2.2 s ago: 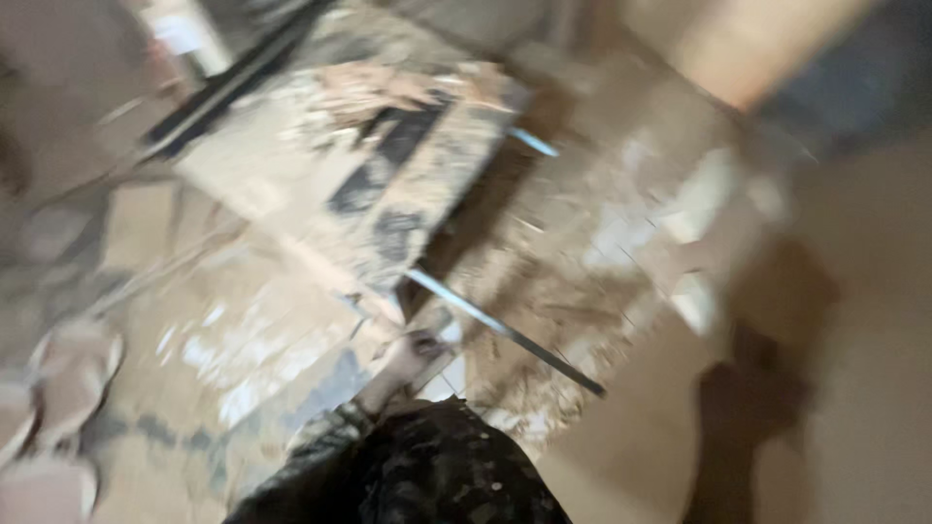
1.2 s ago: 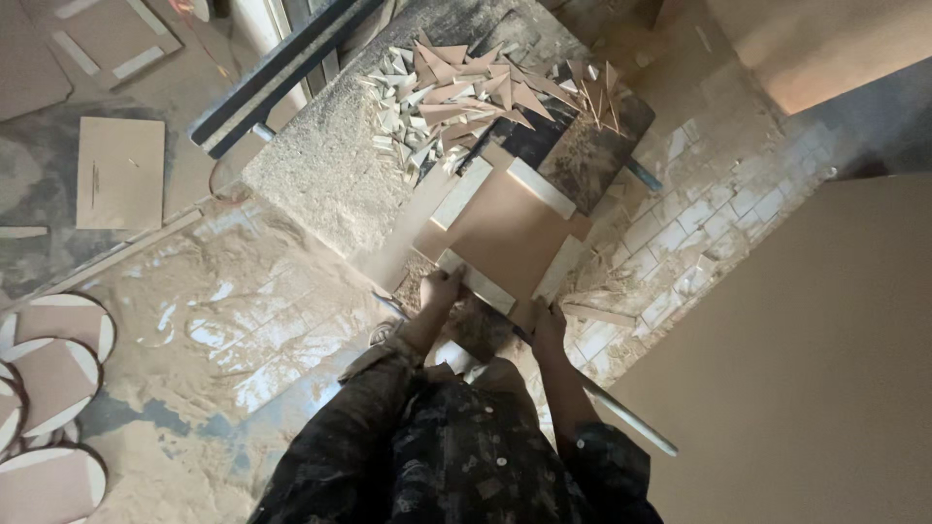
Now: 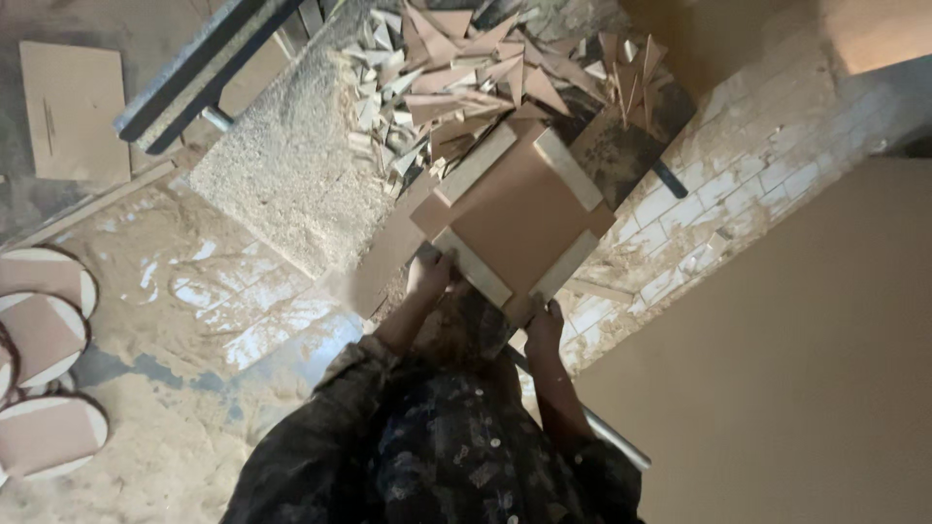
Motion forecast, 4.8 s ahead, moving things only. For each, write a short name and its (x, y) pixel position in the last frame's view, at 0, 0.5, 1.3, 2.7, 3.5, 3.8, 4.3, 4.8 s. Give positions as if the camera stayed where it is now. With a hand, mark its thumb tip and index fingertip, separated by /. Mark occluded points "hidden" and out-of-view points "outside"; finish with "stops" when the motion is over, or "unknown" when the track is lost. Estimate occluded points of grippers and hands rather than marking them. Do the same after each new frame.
brown board with four pale wooden edge strips: (514, 217) (508, 217) (506, 209) (544, 185) (507, 222) (507, 221) (509, 216) (507, 209)
left hand: (464, 237)/(463, 255) (455, 223)/(458, 234) (467, 232)/(456, 245) (499, 184)/(479, 201) (457, 231)/(442, 246) (456, 225)/(445, 235) (458, 207)/(444, 223) (461, 222)/(442, 243)
right hand: (539, 264)/(533, 263) (526, 261)/(517, 268) (515, 257)/(497, 264) (520, 225)/(507, 230) (509, 267)/(491, 266) (506, 263)/(482, 270) (510, 250)/(487, 256) (503, 239)/(473, 245)

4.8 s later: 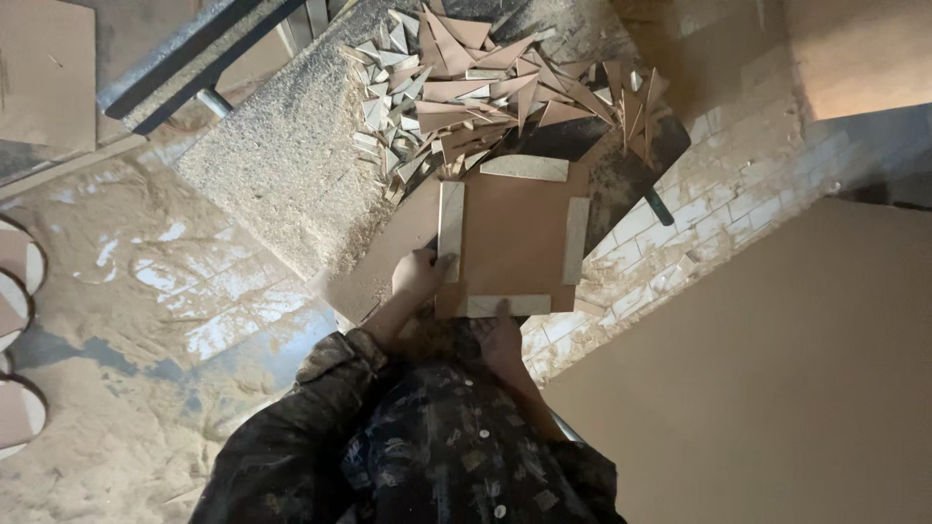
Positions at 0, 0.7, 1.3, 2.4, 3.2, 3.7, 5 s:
brown board with four pale wooden edge strips: (513, 237) (533, 217) (517, 239) (522, 241) (518, 250) stops
left hand: (466, 245)/(445, 262) (487, 210)/(465, 225) (466, 238)/(444, 256) (458, 233)/(439, 245) (457, 228)/(441, 236) (461, 219)/(443, 230) (473, 277)/(457, 292)
right hand: (508, 268)/(477, 269) (525, 247)/(499, 250) (504, 272)/(481, 271) (513, 271)/(490, 267) (504, 277)/(477, 278) (518, 287)/(486, 281) (496, 282)/(461, 285)

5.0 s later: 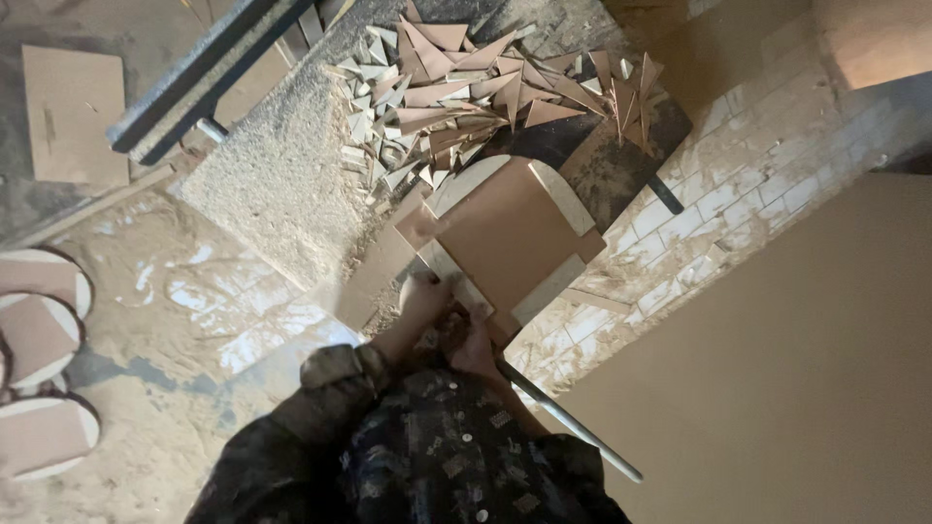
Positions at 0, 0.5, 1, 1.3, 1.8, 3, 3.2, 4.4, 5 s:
brown board with four pale wooden edge strips: (501, 242) (505, 237) (515, 222) (544, 204) (507, 246) (498, 253) (495, 251) (522, 210) (505, 237)
left hand: (463, 272)/(450, 289) (465, 258)/(452, 272) (477, 237)/(464, 251) (503, 203)/(485, 224) (457, 262)/(444, 274) (439, 240)/(429, 254) (438, 245)/(424, 263) (468, 198)/(451, 216) (449, 225)/(433, 237)
right hand: (482, 275)/(446, 280) (529, 292)/(521, 295) (533, 277)/(527, 291) (553, 251)/(544, 259) (516, 299)/(509, 306) (483, 302)/(473, 300) (479, 300)/(473, 297) (496, 251)/(475, 254) (503, 279)/(481, 272)

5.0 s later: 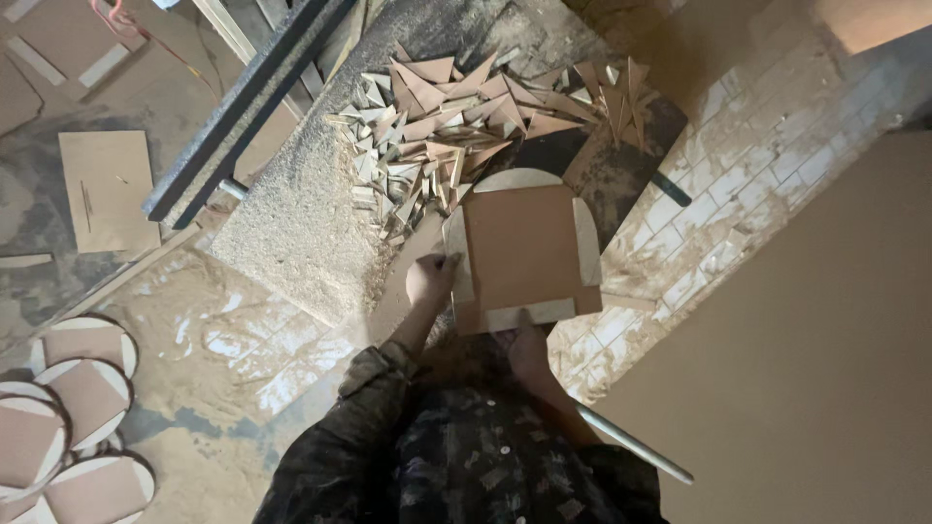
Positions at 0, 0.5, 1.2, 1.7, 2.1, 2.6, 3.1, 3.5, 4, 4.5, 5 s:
brown board with four pale wooden edge strips: (523, 247) (519, 248) (518, 255) (521, 253) (521, 251) (521, 255) (522, 255) (524, 255) (531, 248) (547, 225) (540, 241)
left hand: (467, 242)/(454, 256) (470, 279)/(452, 297) (464, 279)/(443, 295) (465, 262)/(445, 272) (460, 256)/(444, 270) (461, 248)/(443, 260) (446, 240)/(428, 252) (489, 279)/(481, 287) (484, 269)/(476, 275) (503, 239)/(492, 257) (498, 261)/(488, 270)
right hand: (526, 287)/(504, 284) (514, 285)/(490, 281) (500, 293)/(476, 293) (515, 289)/(486, 288) (522, 291)/(493, 292) (517, 292)/(480, 298) (508, 288)/(471, 291) (507, 279)/(474, 282) (571, 301)/(539, 293) (588, 258)/(567, 251) (582, 276)/(563, 266)

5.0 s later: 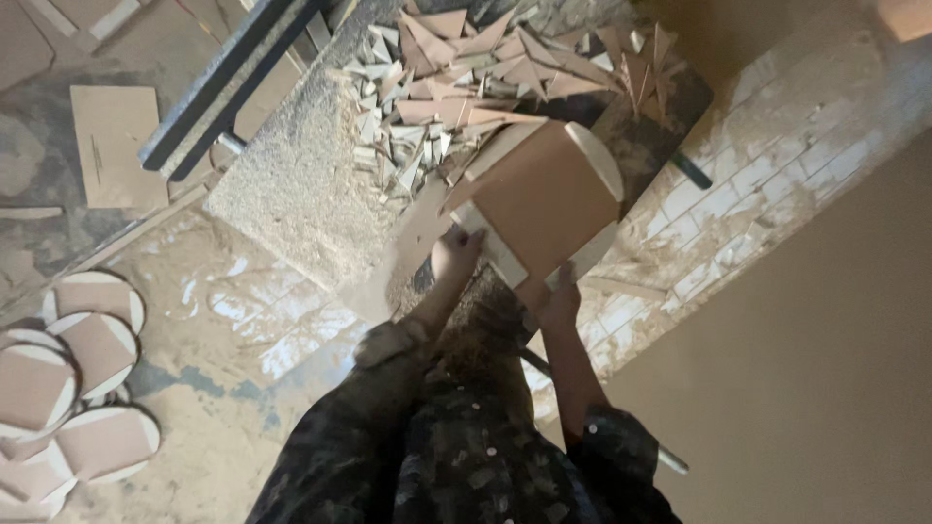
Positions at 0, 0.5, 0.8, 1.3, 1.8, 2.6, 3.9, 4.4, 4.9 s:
brown board with four pale wooden edge strips: (537, 202) (520, 231) (519, 239) (520, 236) (527, 216) (523, 235) (516, 236) (530, 217) (519, 250)
left hand: (491, 220)/(482, 231) (469, 248)/(458, 262) (465, 250)/(457, 260) (458, 235)/(451, 252) (484, 237)/(470, 238) (485, 265)/(473, 270) (471, 262)/(452, 282) (481, 236)/(464, 253) (464, 266)/(449, 280)
right hand: (579, 241)/(561, 231) (552, 272)/(536, 264) (548, 278)/(535, 271) (541, 285)/(527, 277) (545, 261)/(525, 252) (539, 280)/(521, 269) (515, 271)/(505, 264) (527, 252)/(516, 247) (509, 287)/(501, 279)

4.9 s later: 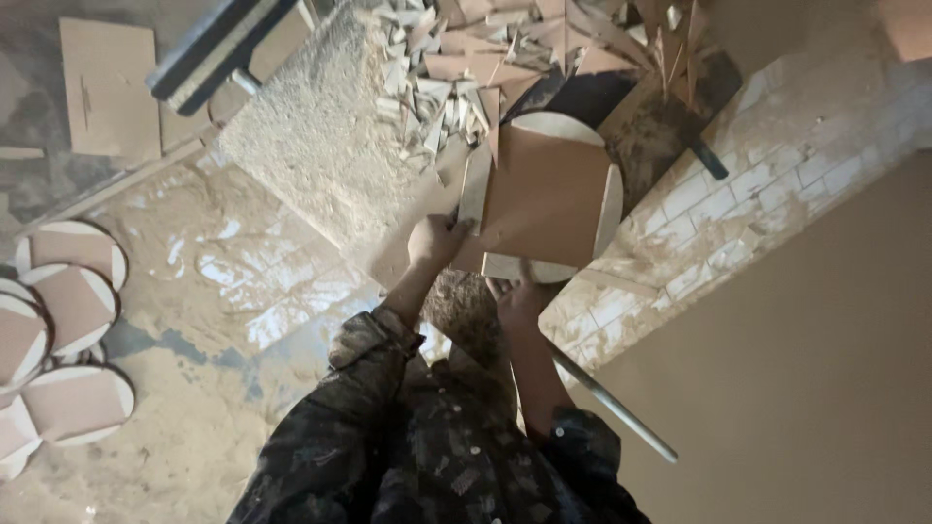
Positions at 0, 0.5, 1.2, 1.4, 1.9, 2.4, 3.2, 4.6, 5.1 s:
brown board with four pale wooden edge strips: (540, 198) (540, 195) (543, 186) (545, 222) (535, 203) (537, 196) stops
left hand: (482, 211)/(463, 227) (486, 190)/(465, 205) (489, 190)/(470, 203) (482, 230)/(469, 232) (478, 234)/(484, 247) (477, 215)/(478, 224) (466, 210)/(474, 225) (488, 211)/(483, 232) (493, 208)/(483, 226)
right hand: (530, 232)/(518, 229) (557, 231)/(542, 221) (561, 239)/(545, 226) (571, 258)/(554, 243) (560, 240)/(554, 230) (558, 230)/(547, 220) (551, 225)/(539, 217) (538, 220)/(509, 212) (539, 218)/(512, 213)

